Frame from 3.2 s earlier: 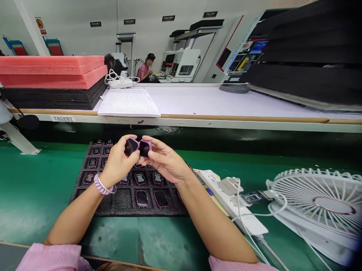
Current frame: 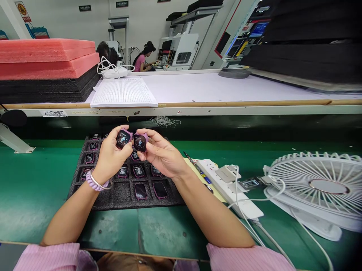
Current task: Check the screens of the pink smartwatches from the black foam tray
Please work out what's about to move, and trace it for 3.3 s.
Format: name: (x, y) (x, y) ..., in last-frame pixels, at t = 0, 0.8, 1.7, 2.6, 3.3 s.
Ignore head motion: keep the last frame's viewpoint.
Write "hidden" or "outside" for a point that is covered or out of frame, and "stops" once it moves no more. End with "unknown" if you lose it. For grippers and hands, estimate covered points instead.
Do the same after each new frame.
pink smartwatch: (123, 139) (124, 139) (129, 139) (131, 140) (133, 140)
pink smartwatch: (140, 142) (140, 143) (145, 140) (146, 140) (148, 141)

